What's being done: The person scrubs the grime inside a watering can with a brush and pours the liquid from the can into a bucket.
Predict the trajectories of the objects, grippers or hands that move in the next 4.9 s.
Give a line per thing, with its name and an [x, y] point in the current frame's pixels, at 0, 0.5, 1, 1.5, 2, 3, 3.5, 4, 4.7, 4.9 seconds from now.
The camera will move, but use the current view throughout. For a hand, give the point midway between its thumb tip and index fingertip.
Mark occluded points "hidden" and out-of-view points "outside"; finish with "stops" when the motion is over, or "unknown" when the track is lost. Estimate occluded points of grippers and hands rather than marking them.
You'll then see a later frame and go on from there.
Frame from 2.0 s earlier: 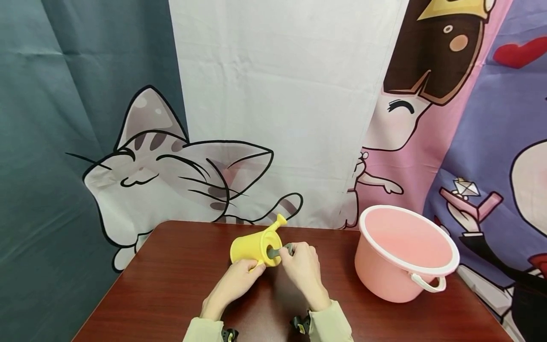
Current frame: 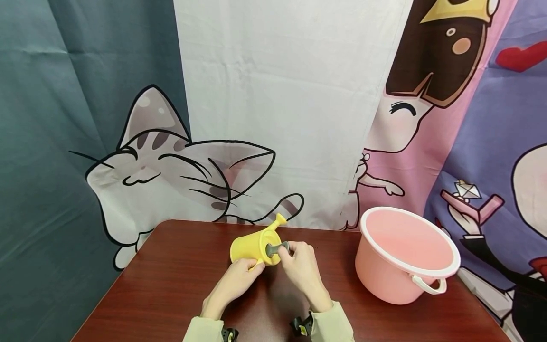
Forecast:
gray-green scrub brush: [276, 249] [277, 248] [277, 248] [277, 249] [278, 249] [283, 248] [287, 248] [289, 247] stops
right hand: [282, 256] [285, 255] [286, 255] [282, 256] [284, 258] [296, 256] [302, 256] [307, 255] [311, 255] [312, 255]

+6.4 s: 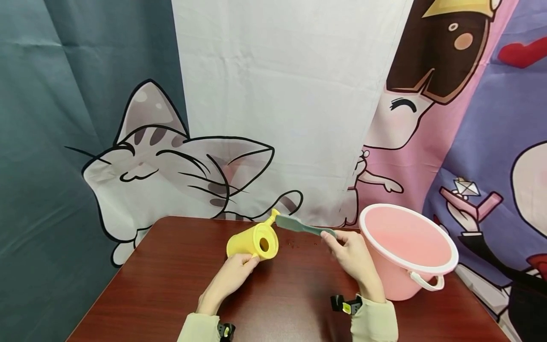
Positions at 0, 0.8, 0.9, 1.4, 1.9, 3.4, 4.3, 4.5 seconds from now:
gray-green scrub brush: [306, 228] [313, 235] [313, 238] [302, 246] [298, 248] [307, 250] stops
left hand: [252, 266] [251, 266] [251, 266] [251, 265] [251, 265] [240, 258] stops
right hand: [324, 243] [315, 240] [314, 242] [308, 257] [303, 264] [380, 223] [453, 230] [450, 232]

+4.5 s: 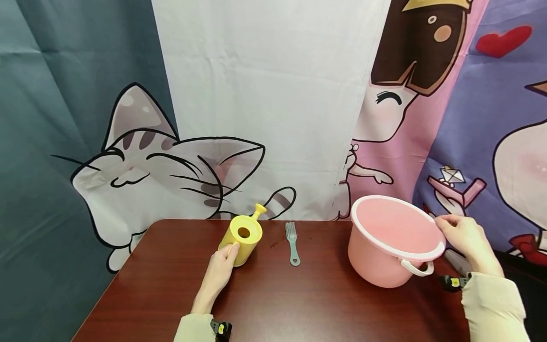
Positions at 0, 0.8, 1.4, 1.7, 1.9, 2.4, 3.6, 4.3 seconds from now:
yellow watering can: [242, 238] [241, 238] [244, 235] [247, 227] [254, 222] [292, 197] [367, 186] [380, 193]
left hand: [233, 254] [234, 254] [235, 251] [237, 245] [245, 240] [287, 217] [372, 210] [382, 218]
right hand: [438, 220] [442, 233] [445, 235] [444, 233] [445, 233] [444, 232] [439, 234] [442, 236]

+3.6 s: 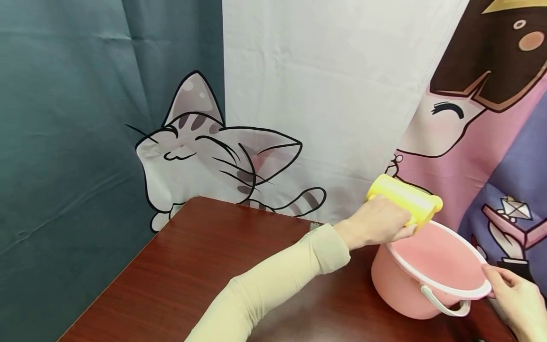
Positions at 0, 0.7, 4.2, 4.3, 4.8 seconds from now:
yellow watering can: [404, 200] [418, 211] [443, 217] [444, 217] [449, 220]
left hand: [406, 227] [416, 238] [409, 224] [414, 234] [414, 236]

